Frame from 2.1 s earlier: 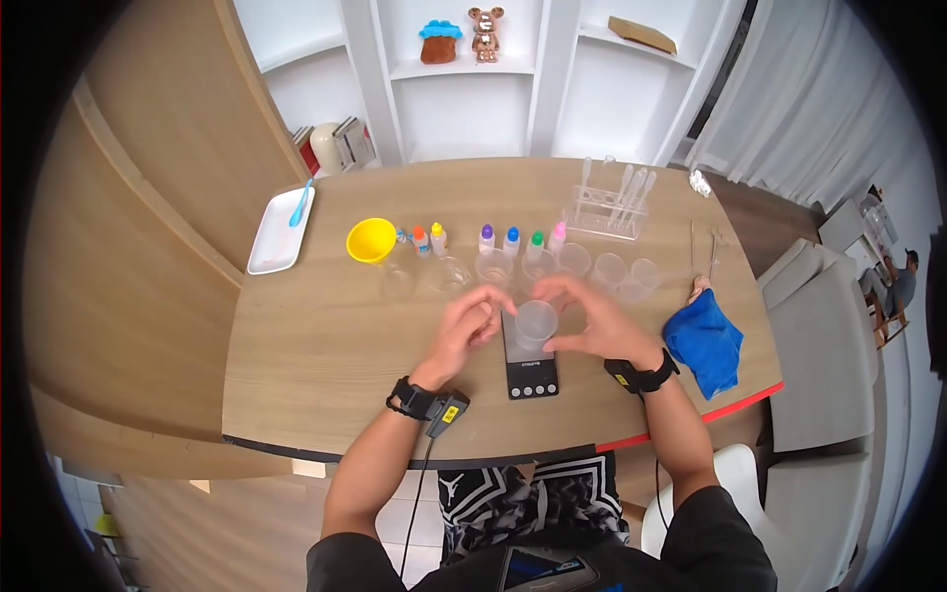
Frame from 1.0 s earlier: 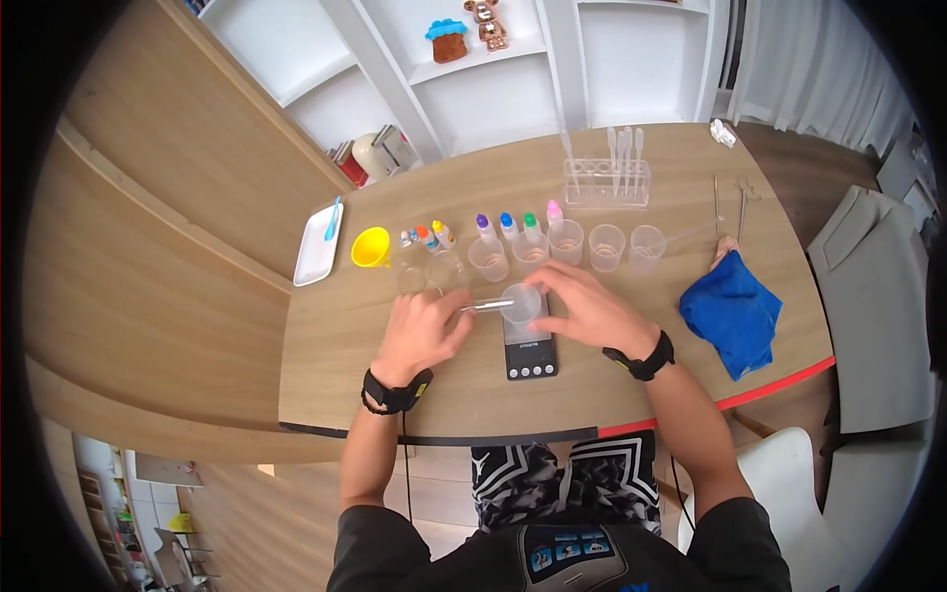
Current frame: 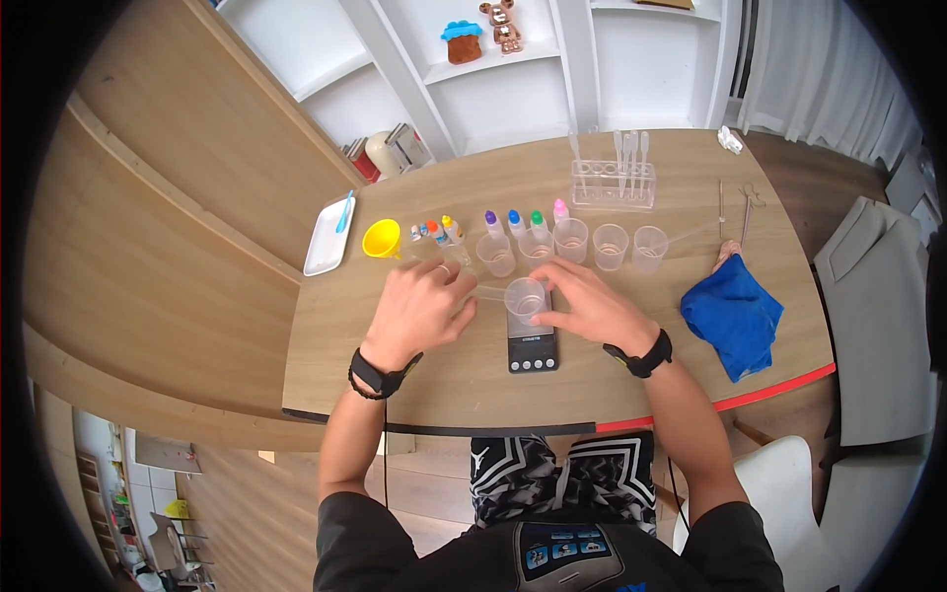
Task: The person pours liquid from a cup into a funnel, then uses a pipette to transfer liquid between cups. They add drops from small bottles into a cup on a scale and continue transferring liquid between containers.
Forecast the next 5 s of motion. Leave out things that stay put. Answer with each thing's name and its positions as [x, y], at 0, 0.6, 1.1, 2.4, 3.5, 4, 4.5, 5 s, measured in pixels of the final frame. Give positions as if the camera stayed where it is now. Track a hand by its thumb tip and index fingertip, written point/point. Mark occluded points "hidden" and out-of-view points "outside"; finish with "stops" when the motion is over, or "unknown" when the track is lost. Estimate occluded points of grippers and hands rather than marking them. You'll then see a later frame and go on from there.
clear test tube: [484, 292] [474, 283] [442, 293] [459, 298] stops
left hand: [466, 299]/[464, 286] [469, 286]/[476, 286] [438, 289]/[461, 302] [447, 301]/[468, 316] [439, 300]/[461, 319] [445, 304]/[470, 311] stops
right hand: [538, 319]/[537, 281] [533, 313]/[535, 280] [514, 364]/[519, 362] [533, 342]/[542, 343] [535, 342]/[541, 342] [532, 342]/[545, 347] [526, 358]/[552, 360] [527, 343]/[563, 347]

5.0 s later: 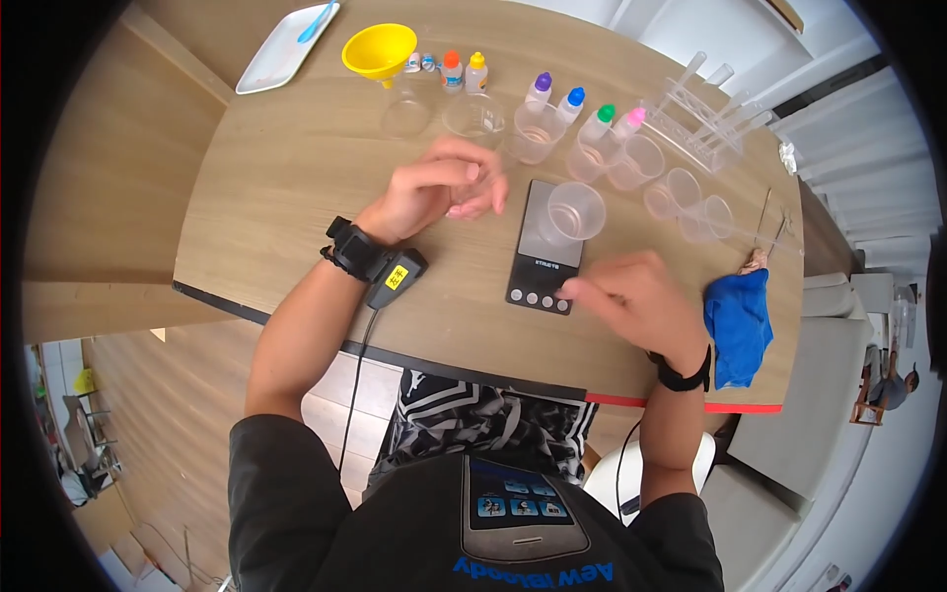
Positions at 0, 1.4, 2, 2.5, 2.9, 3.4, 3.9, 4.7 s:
right hand: [568, 286]/[603, 304] [557, 304]/[590, 301] [583, 282]/[609, 294] [575, 304]/[606, 306] [575, 303]/[603, 304] [581, 289]/[608, 298] stops

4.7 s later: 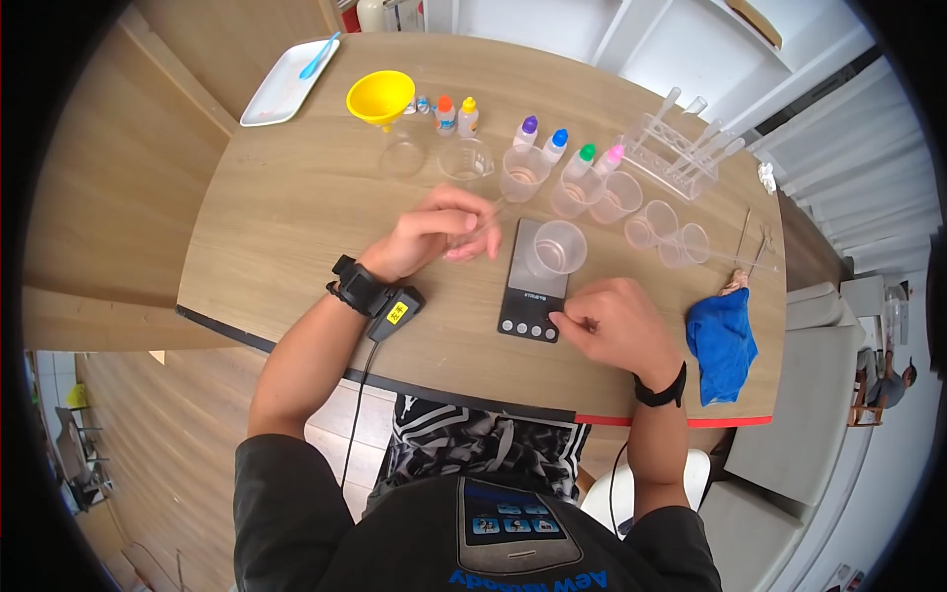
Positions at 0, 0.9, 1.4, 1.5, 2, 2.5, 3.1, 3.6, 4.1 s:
clear test tube: [476, 226] [489, 230] [526, 286] [532, 292] [533, 315] [522, 314] [522, 319] [511, 290] [513, 288]
left hand: [470, 226]/[481, 250] [475, 230]/[480, 255] [505, 275]/[507, 296] [511, 287]/[518, 304] [509, 320]/[516, 328] [501, 326]/[520, 329] [494, 324]/[511, 328] [488, 292]/[504, 307] [487, 289]/[506, 304]
right hand: [561, 320]/[589, 328] [562, 322]/[593, 330] [570, 335]/[571, 285] [564, 339]/[564, 274] [554, 340]/[546, 320] [553, 342]/[547, 322] [557, 344]/[543, 316] [568, 292]/[552, 237] [564, 291]/[543, 253]

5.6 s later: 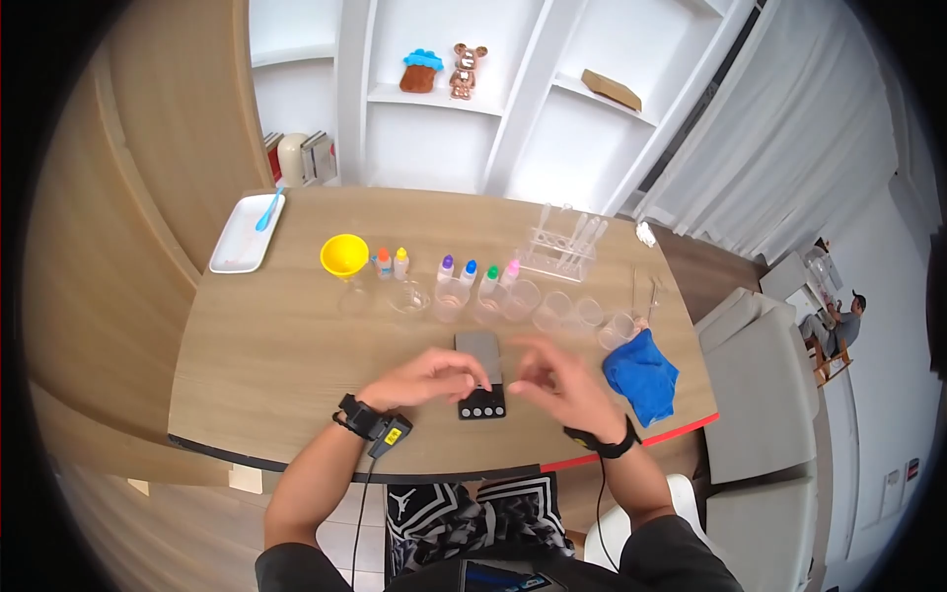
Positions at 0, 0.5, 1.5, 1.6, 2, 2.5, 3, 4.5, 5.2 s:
clear test tube: [473, 382] [600, 225] [581, 225] [578, 228] [574, 230] hidden hidden hidden hidden
clear plastic pipette: hidden hidden hidden hidden hidden hidden [648, 312] [619, 193] hidden
left hand: [474, 384]/[484, 390] [462, 367]/[480, 354] [455, 373]/[473, 371] [454, 372]/[472, 370] [453, 371]/[471, 369] [454, 366]/[473, 365] [440, 356]/[458, 353] stops
right hand: [517, 387]/[513, 345] [639, 219]/[640, 221] [582, 225]/[583, 216] [579, 227]/[580, 218] [574, 231]/[577, 219] [682, 262]/[686, 259] [657, 315]/[656, 310] [648, 173]/[645, 175] [662, 269]/[657, 256]

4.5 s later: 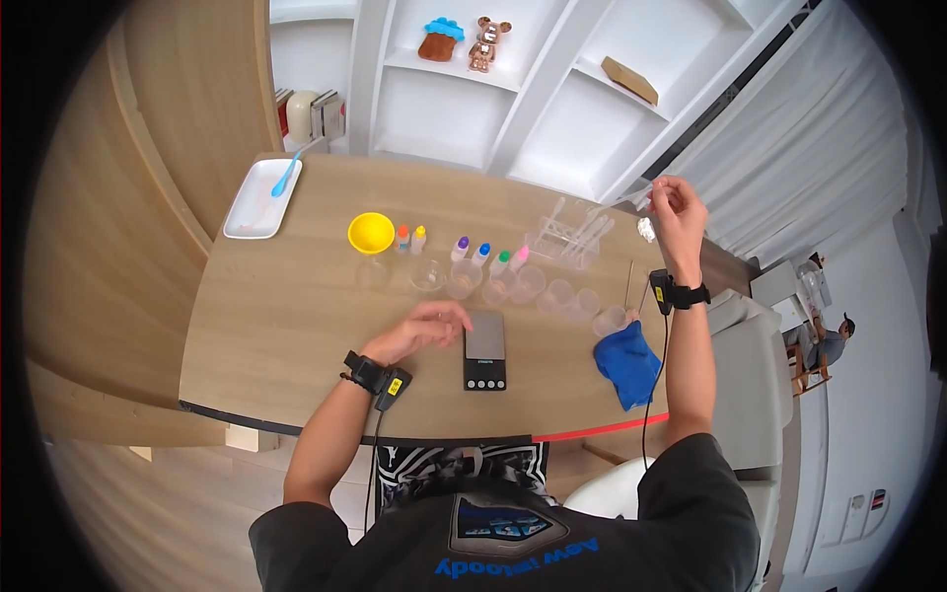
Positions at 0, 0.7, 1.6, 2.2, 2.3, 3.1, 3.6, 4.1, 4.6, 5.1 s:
clear plastic cup: [610, 321] [610, 321] [627, 306] [409, 212] [395, 215] [377, 224] [629, 269] [616, 314] stops
clear plastic cup: [584, 305] [584, 305] [584, 305] [584, 305] [584, 305] [584, 305] [584, 305] [584, 305] [590, 305] [588, 264]
left hand: [449, 333]/[466, 332] [453, 330]/[467, 333] [324, 284]/[338, 278] [385, 255]/[369, 217] [385, 256]/[369, 221] [384, 256]/[369, 219] [388, 258]/[368, 221] [387, 256]/[369, 221] [375, 250]/[363, 220] [379, 253]/[367, 223]
right hand: [656, 184]/[653, 184] [656, 268]/[653, 256] [621, 318]/[634, 290] [413, 232]/[415, 186] [404, 236]/[399, 193] [405, 232]/[373, 209] [621, 270]/[644, 239] [602, 322]/[615, 299] [579, 317]/[594, 295] [581, 275]/[596, 243]

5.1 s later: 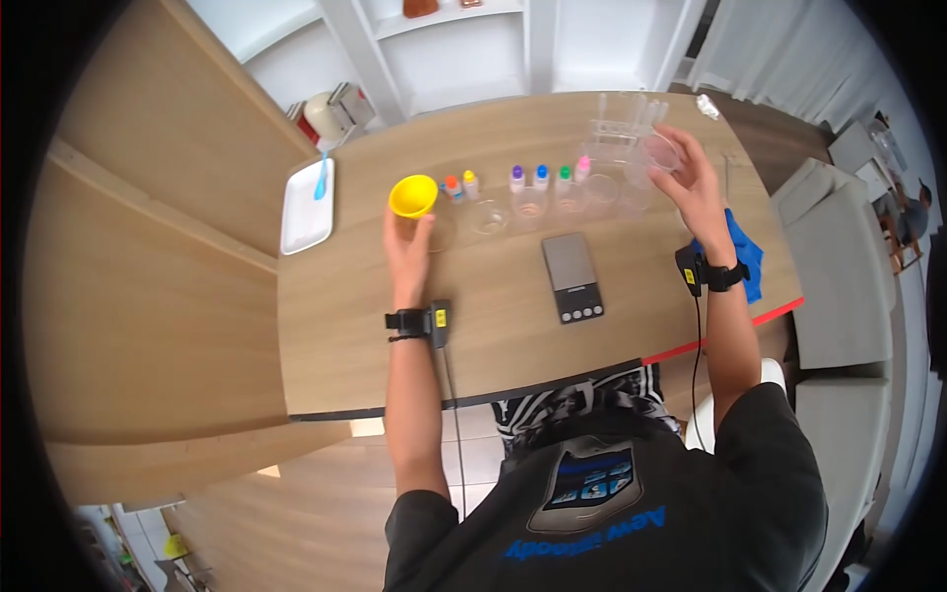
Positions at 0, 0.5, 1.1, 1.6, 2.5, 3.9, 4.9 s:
clear plastic cup: [653, 157] [446, 169] [424, 173] [524, 140] [673, 204] stops
clear plastic cup: [634, 199] [634, 199] [634, 199] [634, 199] [634, 199] [445, 172] [508, 138]
right hand: [649, 172]/[654, 132] [450, 188]/[430, 142] [448, 192]/[396, 183] [534, 165]/[517, 106] [666, 221]/[670, 183] [447, 195]/[426, 151] [507, 164]/[498, 108]

